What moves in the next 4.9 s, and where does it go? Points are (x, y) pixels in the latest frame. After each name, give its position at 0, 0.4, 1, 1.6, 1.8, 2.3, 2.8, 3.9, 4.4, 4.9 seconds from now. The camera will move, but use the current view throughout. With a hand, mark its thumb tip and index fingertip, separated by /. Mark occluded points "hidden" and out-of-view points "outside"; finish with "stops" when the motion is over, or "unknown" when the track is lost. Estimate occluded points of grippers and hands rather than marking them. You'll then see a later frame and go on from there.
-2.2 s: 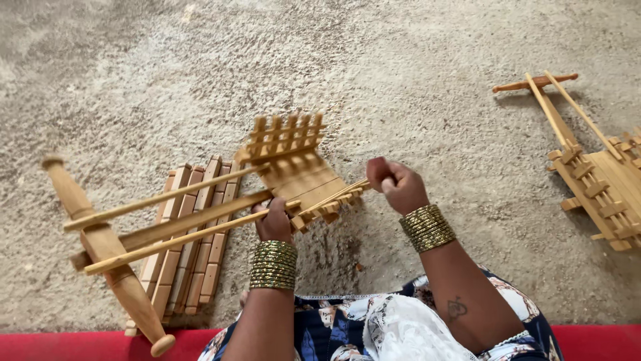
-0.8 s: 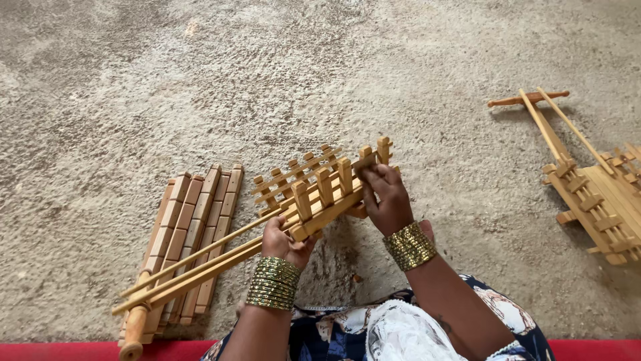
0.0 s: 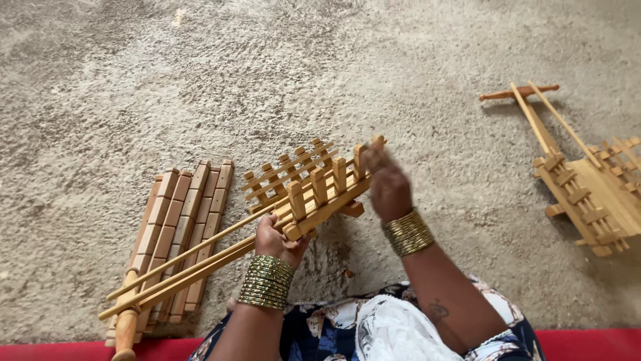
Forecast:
small reddish-brown sandpaper piece: (372, 156) (361, 177) (361, 160) (348, 193) (348, 194) (326, 223) (296, 228) (379, 180) hidden hidden
left hand: (273, 216)/(292, 212) (274, 214)/(291, 210) (278, 212)/(297, 211) (277, 212)/(299, 204) (274, 210)/(295, 202) (272, 207)/(296, 200) (274, 205)/(299, 198) (266, 211)/(288, 207) (266, 211)/(290, 205) (269, 209)/(292, 204)
right hand: (376, 162)/(364, 154) (373, 186)/(356, 180) (382, 183)/(362, 171) (345, 209)/(342, 202) (350, 206)/(342, 197) (333, 222)/(323, 222) (319, 238)/(303, 238) (386, 179)/(377, 180) (344, 198)/(348, 204) (354, 191)/(351, 201)

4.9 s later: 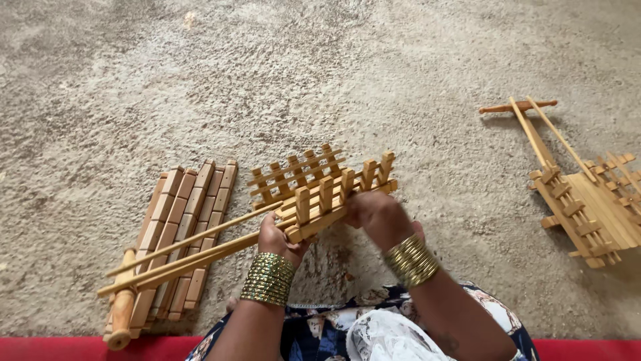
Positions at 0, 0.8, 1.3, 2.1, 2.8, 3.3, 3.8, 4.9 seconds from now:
wooden model bullock cart: (296, 209) (291, 211) (293, 208) (290, 210) (280, 200) (273, 190) (280, 186) (290, 184)
small reddish-brown sandpaper piece: hidden (393, 176) (384, 185) (397, 189) hidden hidden (353, 213) (310, 229)
left hand: (271, 211)/(293, 207) (265, 213)/(289, 210) (268, 212)/(291, 211) (273, 217)/(291, 218) (268, 211)/(271, 213) (267, 209)/(252, 190) (276, 210)/(257, 185) (286, 211)/(271, 181)
right hand: (355, 196)/(351, 206) (398, 188)/(395, 174) (394, 198)/(385, 191) (411, 190)/(393, 180) (393, 214)/(372, 206) (375, 205)/(362, 203) (363, 214)/(350, 212) (314, 231)/(302, 226)

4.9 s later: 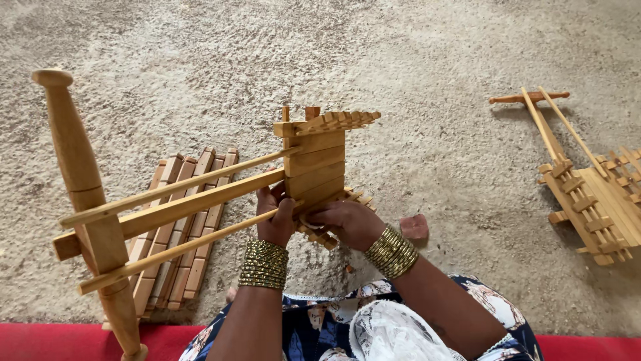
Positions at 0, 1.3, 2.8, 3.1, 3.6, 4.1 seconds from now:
wooden model bullock cart: (292, 173) (302, 173) (301, 174) (295, 181) (310, 194) (316, 190)
small reddish-brown sandpaper piece: (311, 220) (342, 192) (336, 169) (335, 171) (333, 175) (332, 179)
left hand: (288, 201)/(273, 170) (297, 204)/(281, 172) (304, 201)/(286, 174) (294, 199)/(281, 177) (306, 203)/(303, 197) (314, 199)/(309, 190)
right hand: (316, 222)/(303, 217) (342, 197)/(336, 179) (330, 181)/(326, 174) (332, 185)/(327, 172) (327, 185)/(318, 180) (337, 188)/(334, 183)

